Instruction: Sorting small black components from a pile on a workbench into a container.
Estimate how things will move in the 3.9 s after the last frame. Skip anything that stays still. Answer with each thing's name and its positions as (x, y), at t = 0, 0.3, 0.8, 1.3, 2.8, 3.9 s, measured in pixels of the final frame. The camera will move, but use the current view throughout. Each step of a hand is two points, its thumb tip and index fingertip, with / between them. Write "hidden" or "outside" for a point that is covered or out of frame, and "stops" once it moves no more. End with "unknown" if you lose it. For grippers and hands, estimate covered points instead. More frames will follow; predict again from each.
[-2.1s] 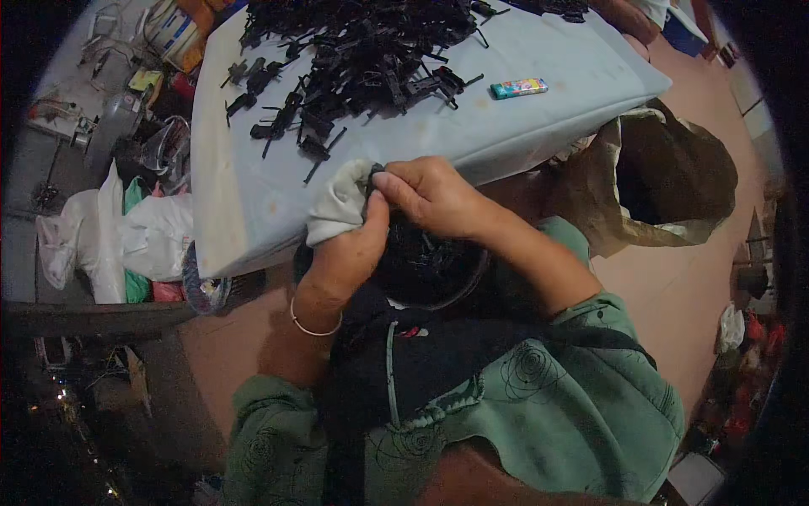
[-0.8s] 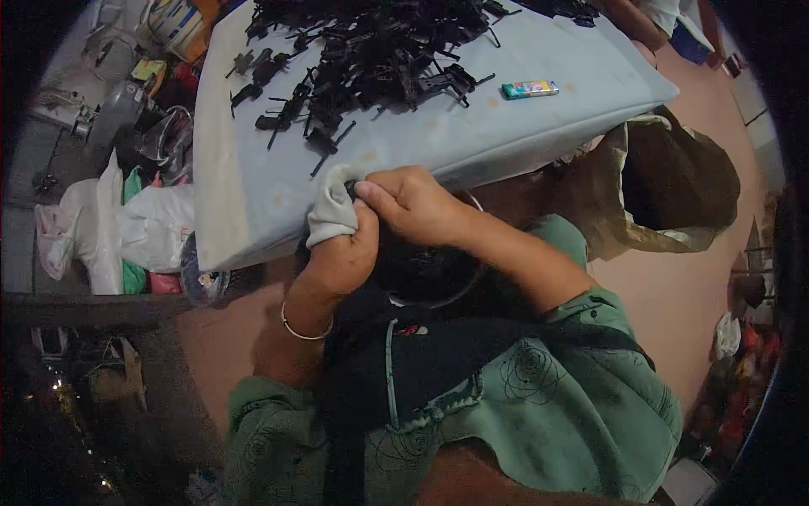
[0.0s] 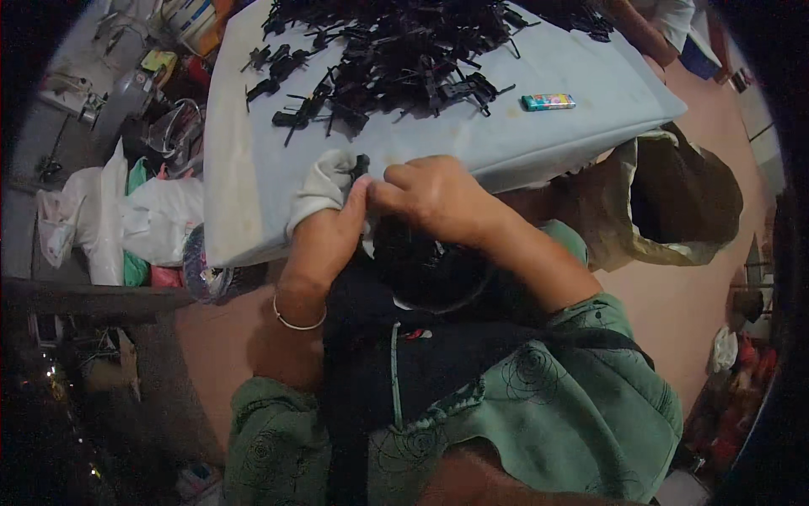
black plastic component: (360, 167) (398, 170) (405, 173) (376, 162) hidden hidden
black plastic component: (480, 89) (480, 89) (480, 89) (480, 89) (468, 105) (420, 167)
left hand: (359, 177)/(347, 157) (394, 189)/(389, 168) (409, 194)/(401, 168) (379, 175)/(376, 157) (423, 197)/(419, 176) (422, 188)/(417, 169)
right hand: (396, 201)/(383, 189) (396, 184)/(409, 184) (406, 174)/(411, 191) (425, 190)/(426, 189) (485, 129)/(488, 121) (421, 172)/(432, 192)

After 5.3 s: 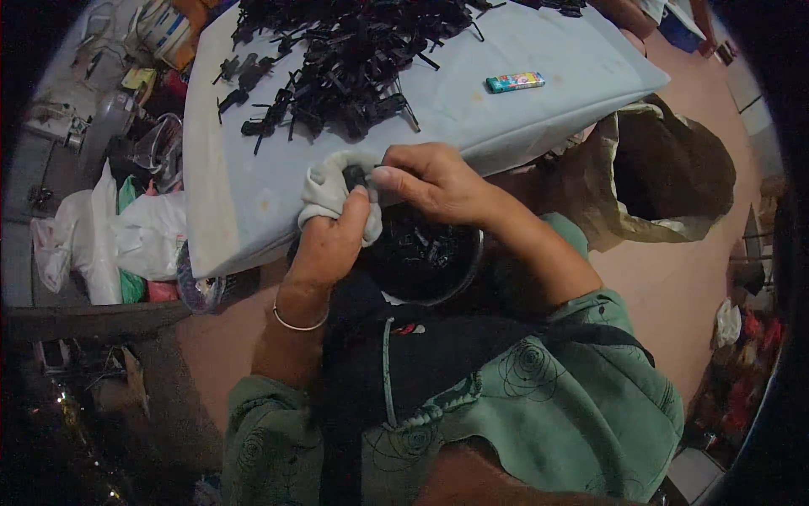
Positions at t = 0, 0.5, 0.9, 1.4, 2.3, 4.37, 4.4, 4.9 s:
black plastic component: hidden hidden hidden (362, 160) (344, 170) hidden hidden hidden
black plastic component: hidden hidden hidden (395, 106) (395, 106) (394, 178) (372, 172) (385, 162)
left hand: (364, 191)/(371, 167) (364, 202)/(360, 181) (376, 193)/(374, 171) (358, 166)/(351, 147) (364, 181)/(347, 156) (386, 209)/(385, 181) (378, 199)/(375, 171) (378, 191)/(374, 161)
right hand: (377, 176)/(397, 184) (368, 175)/(383, 182) (405, 117)/(407, 101) (373, 220)/(388, 203) (370, 170)/(379, 183) (388, 181)/(392, 189) (388, 179)/(392, 185) (380, 169)/(400, 176)

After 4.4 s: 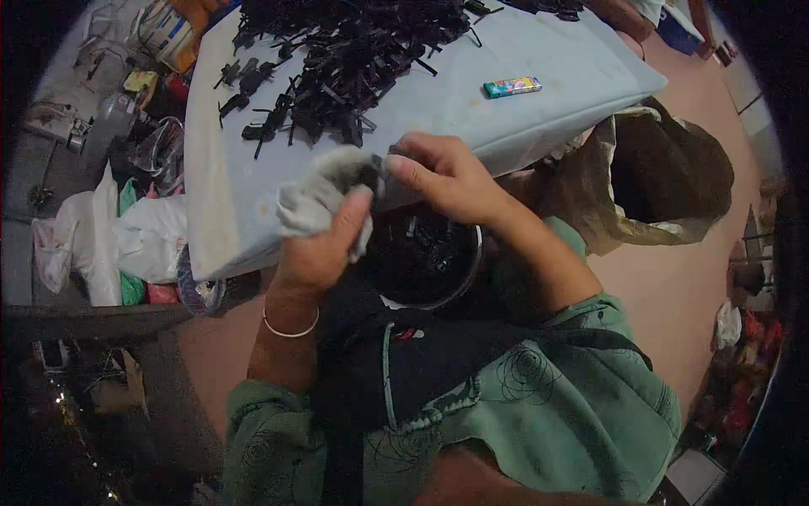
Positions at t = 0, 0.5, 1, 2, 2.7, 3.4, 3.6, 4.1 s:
black plastic component: (372, 175) (385, 166) (356, 173) (345, 190) hidden hidden hidden hidden
black plastic component: (351, 130) (351, 130) (351, 130) (351, 130) (358, 151) (365, 168) (370, 181) (361, 181)
left hand: (377, 202)/(375, 174) (378, 194)/(374, 164) (370, 191)/(361, 163) (354, 200)/(347, 172) (317, 183)/(327, 177) (361, 182)/(355, 161) (375, 200)/(371, 174) (363, 197)/(355, 173)
right hand: (387, 182)/(391, 188) (379, 172)/(399, 180) (373, 180)/(377, 197) (356, 187)/(372, 199) (383, 167)/(371, 139) (366, 238)/(376, 218) (370, 173)/(391, 169) (363, 186)/(375, 206)

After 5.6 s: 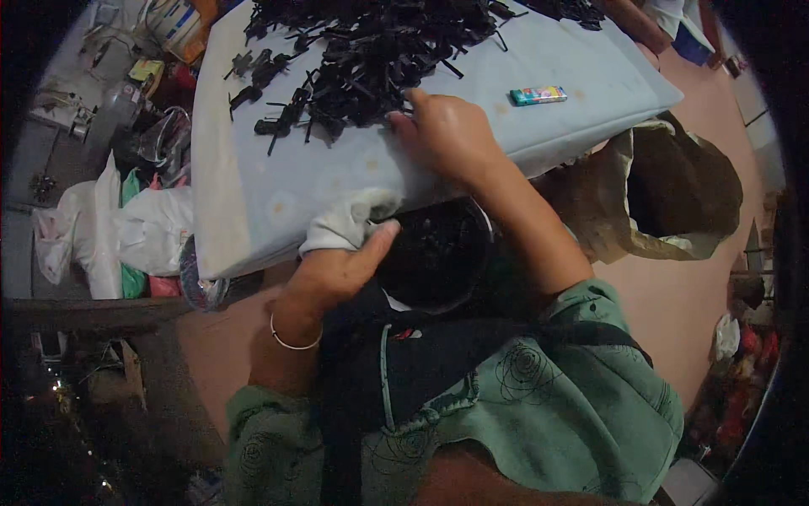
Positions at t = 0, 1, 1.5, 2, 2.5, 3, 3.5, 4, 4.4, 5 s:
black plastic component: (397, 106) (368, 164) (384, 181) (375, 193) (378, 181) (365, 180) (370, 187) (354, 191) hidden hidden
black plastic component: hidden (387, 98) (387, 98) (387, 98) (387, 98) (387, 98) (387, 98) (387, 98) (399, 100) (364, 166)
left hand: (388, 222)/(387, 195) (364, 179)/(357, 159) (395, 200)/(388, 174) (381, 206)/(370, 177) (380, 197)/(367, 169) (369, 188)/(363, 161) (380, 194)/(382, 172) (365, 203)/(363, 173) (398, 225)/(404, 200) (353, 170)/(354, 154)
right hand: (396, 122)/(412, 111) (388, 211)/(395, 186) (394, 186)/(410, 193) (377, 185)/(384, 204) (380, 186)/(381, 203) (395, 200)/(403, 200) (392, 193)/(400, 199) (362, 191)/(376, 206) (405, 103)/(424, 104) (389, 203)/(411, 193)

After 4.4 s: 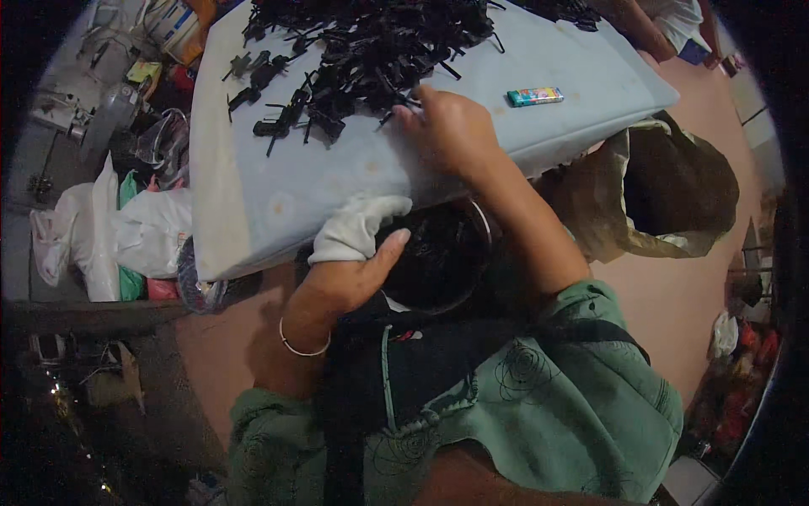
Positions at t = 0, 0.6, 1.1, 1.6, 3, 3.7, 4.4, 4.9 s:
black plastic component: (398, 101) (364, 166) (381, 174) (377, 183) (365, 193) hidden hidden hidden
black plastic component: hidden (388, 106) (388, 106) (388, 106) (388, 106) (381, 164) (390, 171) (354, 166)
left hand: (398, 225)/(403, 201) (353, 171)/(354, 154) (389, 191)/(384, 170) (380, 198)/(367, 170) (371, 205)/(366, 175) (377, 171)/(368, 150) (389, 188)/(385, 162) (357, 178)/(347, 153)
right hand: (404, 104)/(423, 106) (389, 204)/(411, 193) (387, 184)/(402, 192) (376, 187)/(379, 201) (378, 190)/(390, 200) (413, 202)/(405, 184) (388, 178)/(398, 193) (397, 191)/(395, 184)

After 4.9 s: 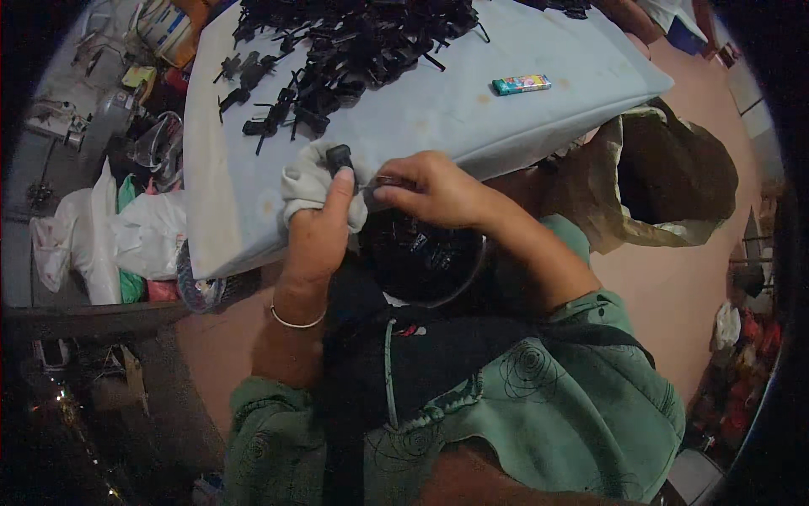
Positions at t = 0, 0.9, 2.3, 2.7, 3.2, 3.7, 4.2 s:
black plastic component: (339, 159) (362, 179) hidden hidden hidden hidden hidden
black plastic component: hidden hidden hidden hidden (401, 111) (382, 194) (365, 166)
left hand: (344, 172)/(333, 147) (371, 190)/(367, 164) (341, 165)/(343, 150) (348, 156)/(372, 152) (345, 156)/(367, 149) (370, 189)/(374, 168) (368, 178)/(363, 158)
right hand: (384, 183)/(383, 177) (373, 183)/(381, 195) (391, 132)/(405, 115) (406, 130)/(395, 105) (405, 127)/(398, 92) (396, 211)/(372, 178) (392, 198)/(399, 178)

